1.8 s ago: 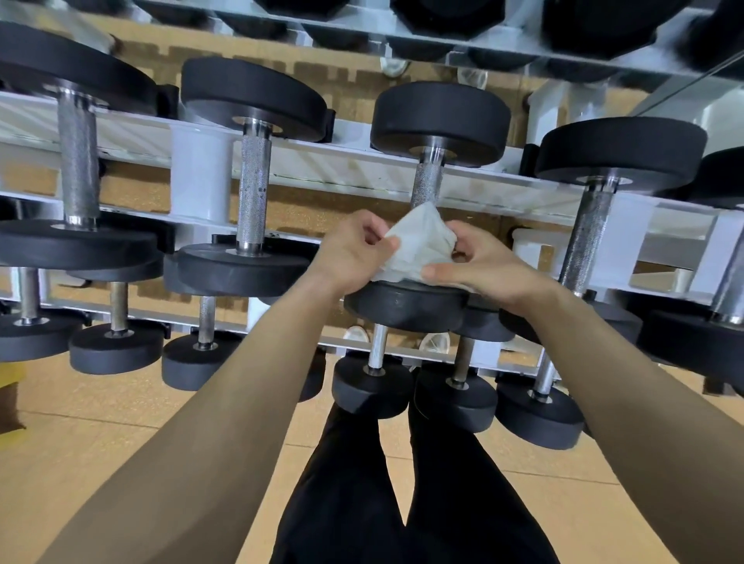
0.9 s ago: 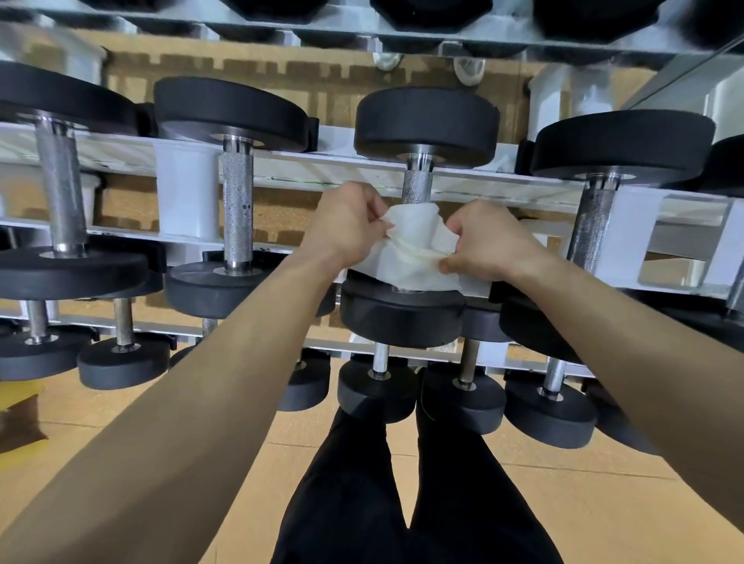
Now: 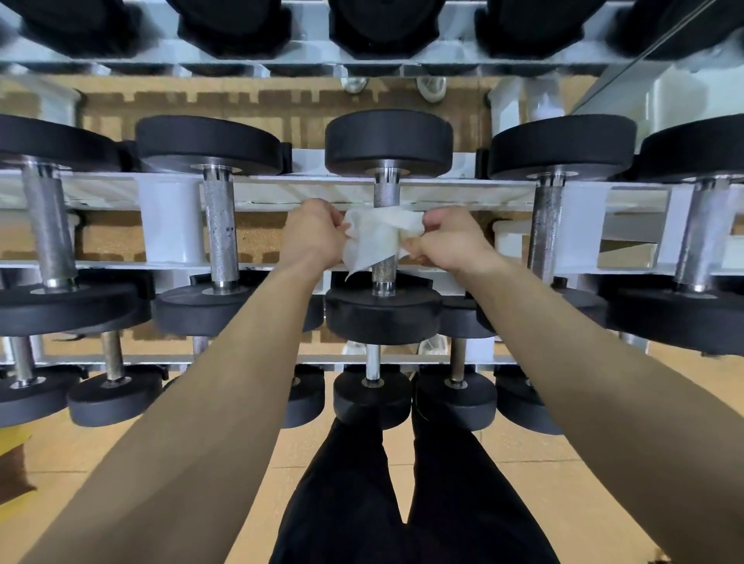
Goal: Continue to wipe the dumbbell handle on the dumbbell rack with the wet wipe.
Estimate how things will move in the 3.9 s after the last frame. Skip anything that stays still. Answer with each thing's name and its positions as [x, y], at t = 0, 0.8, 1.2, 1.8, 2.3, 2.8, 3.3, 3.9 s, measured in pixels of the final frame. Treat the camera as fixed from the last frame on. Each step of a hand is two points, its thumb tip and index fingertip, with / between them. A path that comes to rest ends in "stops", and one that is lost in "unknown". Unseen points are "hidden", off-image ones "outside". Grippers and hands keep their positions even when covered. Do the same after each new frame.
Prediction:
white wet wipe: [379, 235] [457, 298] [540, 299] [539, 229] [522, 226] [526, 243] [525, 234] [529, 252]
left hand: [337, 228]/[338, 225] [430, 240]/[430, 249] [523, 282]/[502, 274] [502, 206]/[456, 212] [501, 252]/[500, 249] [503, 249]/[504, 250] stops
right hand: [410, 254]/[407, 246] [513, 261]/[495, 255] [609, 246]/[581, 252] [604, 206]/[611, 201] [513, 194]/[517, 201] [511, 232]/[500, 233] [510, 192]/[520, 194] [509, 221]/[516, 219]

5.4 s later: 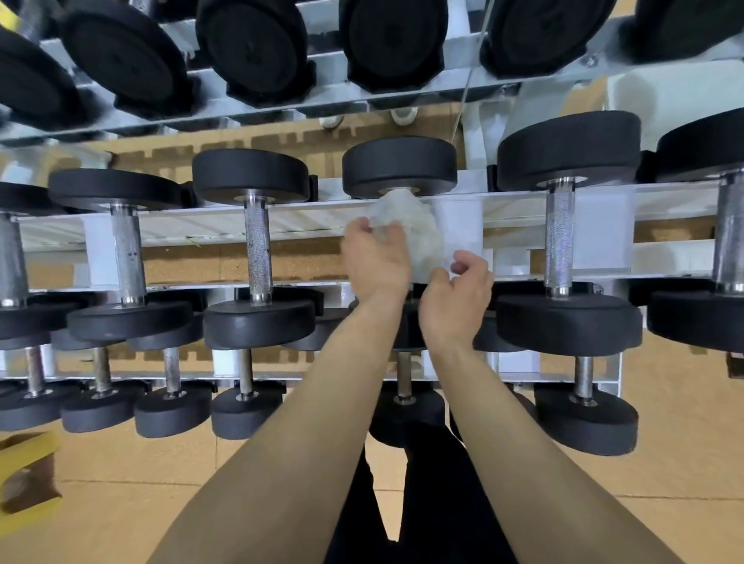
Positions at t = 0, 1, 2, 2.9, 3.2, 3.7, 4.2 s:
white wet wipe: [412, 233] [417, 235] [412, 237] [411, 233] [412, 232] [410, 252] [412, 249]
left hand: [391, 220]/[370, 224] [429, 220]/[413, 225] [419, 214]/[407, 220] [425, 198]/[409, 216] [433, 198]/[415, 209] [433, 249]/[423, 249] [430, 228]/[423, 235]
right hand: [444, 273]/[457, 252] [445, 265]/[446, 254] [445, 264]/[443, 258] [416, 248]/[417, 264] [420, 248]/[430, 266] [422, 282]/[441, 291] [419, 282]/[432, 292]

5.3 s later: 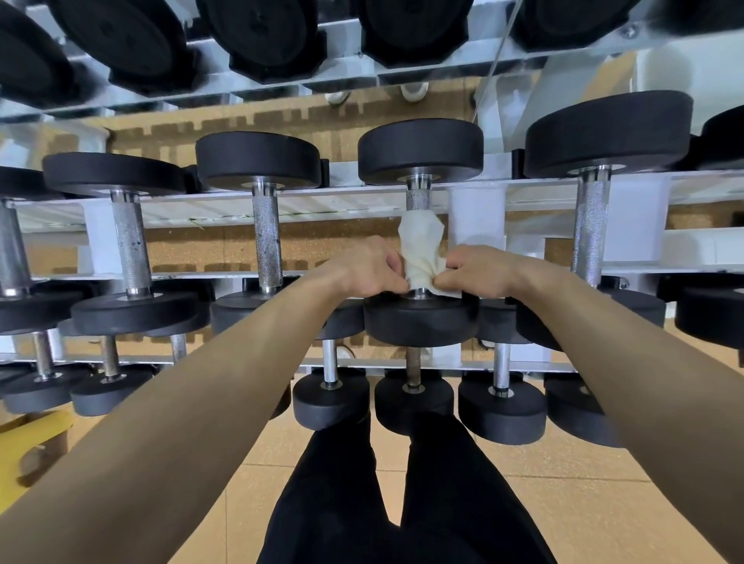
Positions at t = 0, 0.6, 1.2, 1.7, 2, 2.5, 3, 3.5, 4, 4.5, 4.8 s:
white wet wipe: [421, 250] [430, 250] [432, 231] [428, 239] [433, 230] [427, 236] [426, 249] [440, 232] [418, 275] [376, 291] [358, 311]
left hand: [404, 287]/[400, 289] [441, 232]/[441, 231] [457, 204]/[447, 212] [451, 249]/[442, 251] [455, 182]/[432, 189] [455, 238]/[433, 241] [450, 240]/[459, 248] [450, 190]/[431, 191] [431, 292]/[433, 276] [373, 276]/[376, 278] [350, 290]/[353, 301]
right hand: [439, 281]/[456, 282] [443, 230]/[444, 245] [464, 212]/[459, 214] [462, 253]/[459, 239] [458, 256]/[459, 238] [456, 252]/[456, 235] [453, 248]/[454, 233] [453, 253]/[459, 234] [458, 249]/[461, 234] [447, 253]/[428, 250] [388, 296]/[386, 296]

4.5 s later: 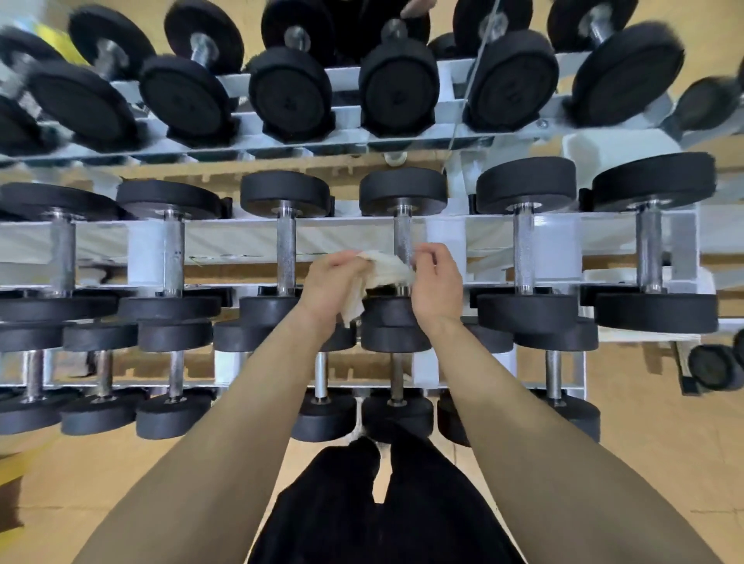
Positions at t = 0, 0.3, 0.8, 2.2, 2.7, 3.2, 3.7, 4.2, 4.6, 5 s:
white wet wipe: [374, 277] [364, 281] [395, 278] [534, 242] [533, 240] [508, 235] [521, 249] [512, 242] [519, 256] [514, 250]
left hand: [372, 268]/[375, 266] [359, 267]/[362, 271] [355, 241]/[363, 247] [502, 231]/[487, 222] [498, 215]/[489, 209] [492, 252]/[498, 253] [497, 247]/[493, 250] stops
right hand: [423, 253]/[410, 252] [385, 269]/[383, 271] [438, 245]/[429, 239] [561, 226]/[544, 222] [569, 213]/[560, 233] [515, 229]/[517, 237] [503, 229]/[497, 237] [494, 220]/[499, 225] [500, 266]/[491, 272] [494, 218]/[498, 223]

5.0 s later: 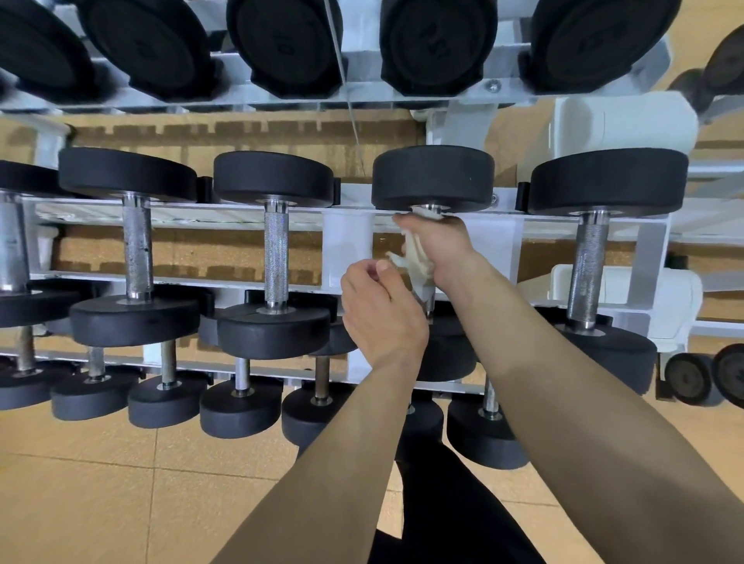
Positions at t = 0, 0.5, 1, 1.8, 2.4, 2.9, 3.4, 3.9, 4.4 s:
white wet wipe: [416, 261] [424, 279] [414, 254] [481, 269] [446, 278] [439, 255] [430, 252] [406, 253] [416, 268]
left hand: [375, 262]/[379, 267] [375, 263]/[380, 266] [376, 261]/[380, 267] [405, 262]/[403, 260] [420, 270]/[409, 262] [368, 281]/[358, 251] [384, 243]/[384, 246] [372, 271]/[360, 258] [374, 268]/[375, 263]
right hand: [391, 219]/[401, 224] [390, 291]/[398, 293] [396, 207]/[410, 208] [477, 263]/[479, 251] [479, 260]/[470, 242] [476, 264]/[477, 227] [468, 278]/[472, 233] [407, 248]/[423, 245] [397, 264]/[390, 267]

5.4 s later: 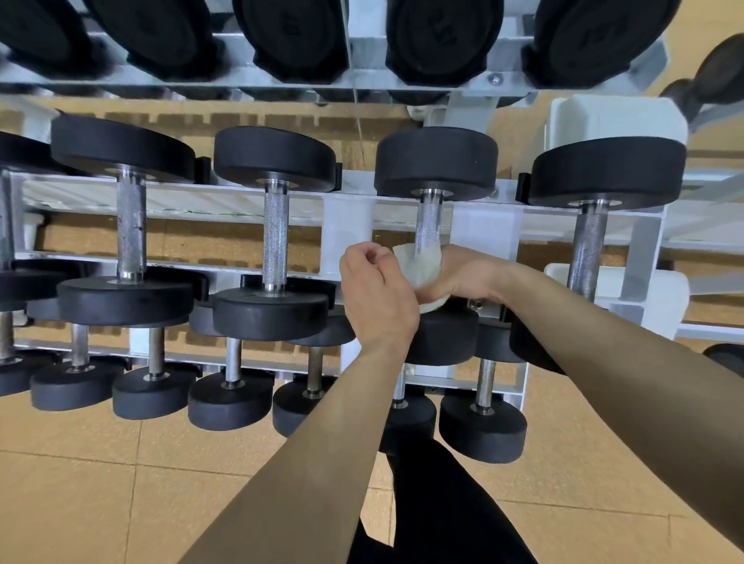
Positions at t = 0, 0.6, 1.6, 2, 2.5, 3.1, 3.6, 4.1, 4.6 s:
white wet wipe: [421, 273] [413, 250] [430, 272] [427, 279] [485, 382] [606, 381] [631, 255] [591, 252] [598, 244]
left hand: [377, 251]/[381, 251] [377, 251]/[382, 252] [374, 250]/[379, 256] [377, 287]/[382, 281] [455, 341]/[452, 339] [521, 321]/[523, 313] [564, 225]/[551, 221] [581, 242]/[547, 238] [647, 209]/[607, 217]
right hand: [404, 307]/[398, 282] [389, 225]/[394, 232] [421, 275]/[412, 285] [432, 265]/[424, 274] [505, 361]/[487, 347] [684, 391]/[663, 359] [677, 279]/[670, 239] [661, 284]/[657, 263] [634, 282]/[623, 272]

